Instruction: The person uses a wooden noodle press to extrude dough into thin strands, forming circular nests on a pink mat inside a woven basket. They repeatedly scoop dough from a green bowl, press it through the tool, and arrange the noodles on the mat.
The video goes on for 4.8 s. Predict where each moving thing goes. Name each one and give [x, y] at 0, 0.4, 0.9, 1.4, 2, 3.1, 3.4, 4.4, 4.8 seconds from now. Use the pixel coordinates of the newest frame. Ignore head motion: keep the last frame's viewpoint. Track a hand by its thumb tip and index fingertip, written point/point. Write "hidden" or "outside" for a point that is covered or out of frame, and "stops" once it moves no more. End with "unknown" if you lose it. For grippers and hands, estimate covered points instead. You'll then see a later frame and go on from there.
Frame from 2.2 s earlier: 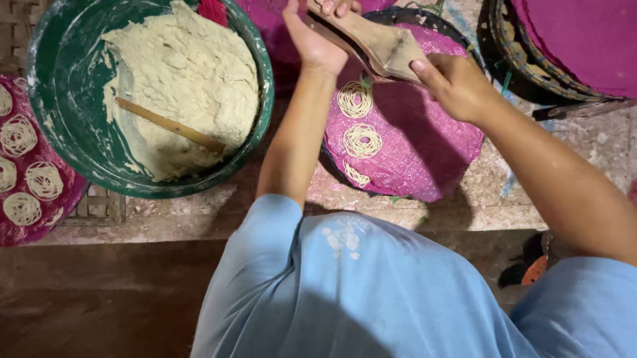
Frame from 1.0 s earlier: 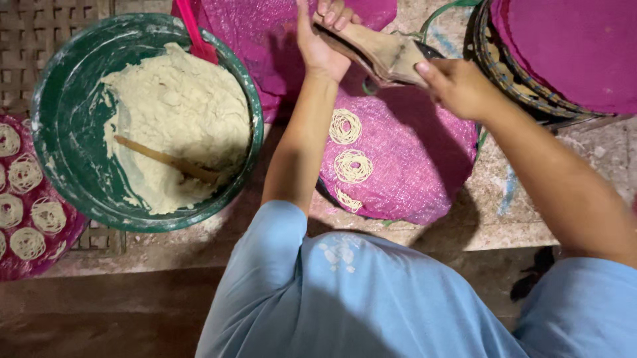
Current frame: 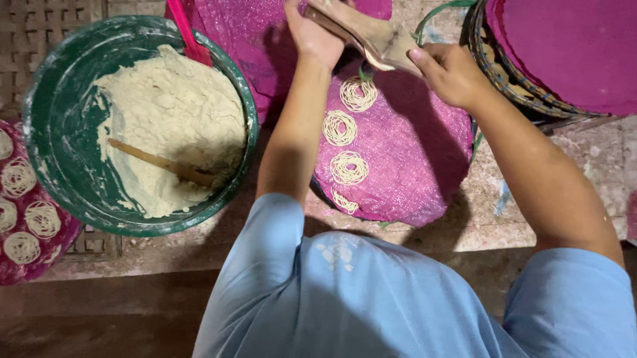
wooden noodle press: [383, 44] [390, 35] [397, 64] outside [161, 249] [58, 168] [63, 169] [134, 184] [132, 166]
flat wooden spatula: [159, 162] [159, 162] [159, 162] [159, 162] [159, 162] [130, 129] [163, 157] [126, 184] [101, 202]
left hand: outside [338, 26]/[354, 42] [370, 103]/[360, 55] [329, 350]/[342, 328] [175, 259]/[194, 253] [88, 168]/[76, 160] [91, 165]/[74, 158] [163, 201]/[143, 164] [150, 186]/[112, 142]
right hand: [413, 53]/[420, 66] [422, 48]/[427, 70] [420, 114]/[433, 94] outside/[387, 341] [195, 186]/[159, 205] [151, 136]/[148, 130] [180, 165]/[174, 162] [147, 214]/[139, 206] [89, 222]/[81, 208]

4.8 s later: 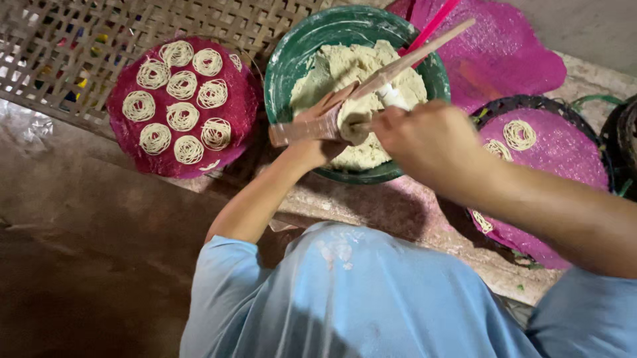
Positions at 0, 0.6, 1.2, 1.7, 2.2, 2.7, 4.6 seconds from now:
wooden noodle press: [350, 114] [347, 109] [317, 81] [294, 58] [454, 182] [512, 245] [586, 207]
flat wooden spatula: [366, 125] [361, 119] [356, 131] [352, 120] [341, 122] stops
left hand: [351, 137]/[351, 90] [357, 121]/[353, 80] [323, 85]/[312, 45] [311, 73]/[285, 34] [425, 208]/[437, 172] [503, 255]/[513, 242] unknown
right hand: [399, 130]/[391, 118] [396, 133]/[385, 116] [379, 149]/[375, 129] [381, 145]/[371, 131] [588, 159]/[577, 103] [553, 273]/[580, 262] [631, 244]/[597, 265]

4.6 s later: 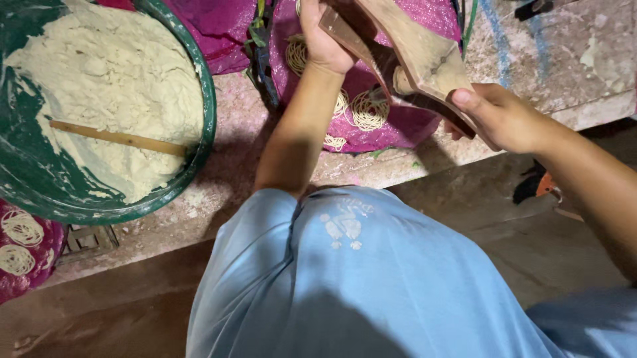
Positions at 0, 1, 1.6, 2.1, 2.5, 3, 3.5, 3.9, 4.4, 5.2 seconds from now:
wooden noodle press: [413, 68] [495, 103] [557, 135] [413, 92] [392, 27] [379, 13] [393, 2] outside outside outside
right hand: [462, 94]/[453, 124] [533, 161]/[463, 121] [573, 202]/[505, 147] [470, 113]/[421, 132] [440, 43]/[437, 81] [423, 33]/[430, 77] [435, 23]/[437, 62] [438, 13]/[431, 37] outside/[433, 50] outside/[431, 19]

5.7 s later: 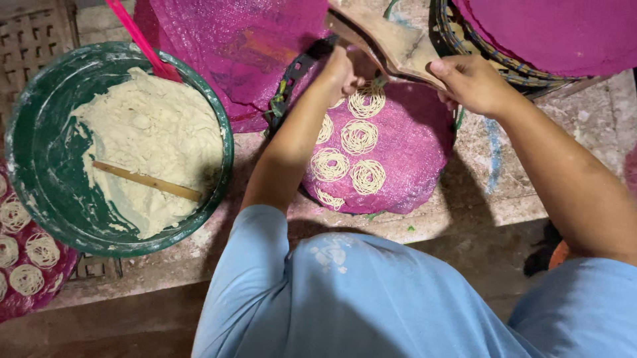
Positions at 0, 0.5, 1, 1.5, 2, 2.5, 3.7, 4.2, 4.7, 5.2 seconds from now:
wooden noodle press: [396, 50] [422, 42] [366, 29] [366, 26] [383, 15] outside [139, 303] [30, 212] [55, 201] [54, 208]
flat wooden spatula: [147, 181] [147, 181] [147, 181] [147, 181] [147, 181] [147, 181] [147, 181] [131, 177] [145, 163] [101, 144]
left hand: [343, 24]/[373, 48] [351, 58]/[340, 48] outside outside outside/[355, 4] [347, 61]/[350, 11] [120, 335]/[153, 307] [64, 205]/[47, 199] [86, 195]/[74, 189] [82, 202]/[76, 193]
right hand: [433, 65]/[439, 89] [453, 63]/[446, 90] [398, 36]/[405, 45] [398, 31]/[406, 51] [418, 18]/[426, 48] [460, 14]/[454, 46] [231, 221]/[224, 210] [160, 188]/[164, 175] [172, 169]/[175, 152] [118, 138]/[120, 131]

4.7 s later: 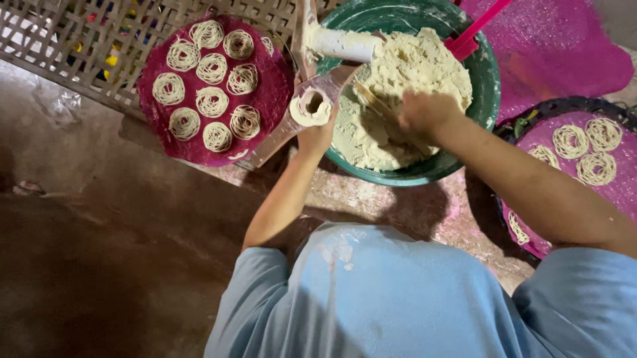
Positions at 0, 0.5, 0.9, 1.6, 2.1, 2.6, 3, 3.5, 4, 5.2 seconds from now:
wooden noodle press: [313, 92] [303, 96] [306, 94] [363, 107] [350, 90] [377, 84] [375, 91] [353, 100] [377, 120] [405, 97]
flat wooden spatula: [380, 105] [389, 72] [359, 90] [438, 118] [439, 109] [435, 107] [438, 127] [424, 122] [396, 136] hidden
left hand: [337, 102]/[331, 92] [329, 105]/[324, 96] [331, 102]/[327, 96] [383, 122]/[386, 72] [367, 116]/[369, 98] [389, 109]/[382, 54] [377, 90]/[368, 45] [367, 129]/[380, 103] [379, 139]/[386, 100] [400, 121]/[411, 124]
right hand: [401, 123]/[410, 112] [411, 76]/[410, 71] [371, 97]/[370, 98] [476, 124]/[464, 113] [486, 137]/[477, 123] [448, 130]/[444, 104] [459, 138]/[450, 123] [490, 142]/[479, 136] [423, 151]/[417, 146] [486, 122]/[470, 89]

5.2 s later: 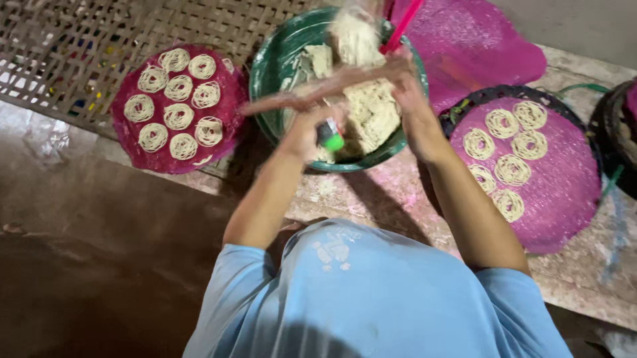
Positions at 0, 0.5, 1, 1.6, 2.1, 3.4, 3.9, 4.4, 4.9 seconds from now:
wooden noodle press: [333, 85] [498, 217] [575, 215] outside [613, 203] [530, 176] [540, 170] [566, 173] [563, 175]
dark woven basket lined with a pink mat: [523, 169] [523, 169] [523, 169] [507, 170] [520, 170] [526, 169] stops
left hand: [336, 108]/[348, 112] [469, 231]/[479, 196] [516, 212]/[544, 194] [448, 142]/[447, 122] [545, 104]/[548, 118] [477, 99]/[497, 105] [470, 114]/[482, 136] [476, 159]/[478, 133] [520, 104]/[540, 111]
right hand: [397, 94]/[384, 72] [565, 266]/[587, 250] [611, 299]/[551, 226] outside outside/[568, 223] [564, 211]/[534, 243] [584, 201]/[545, 220] [607, 210]/[552, 223] [590, 209]/[561, 238]

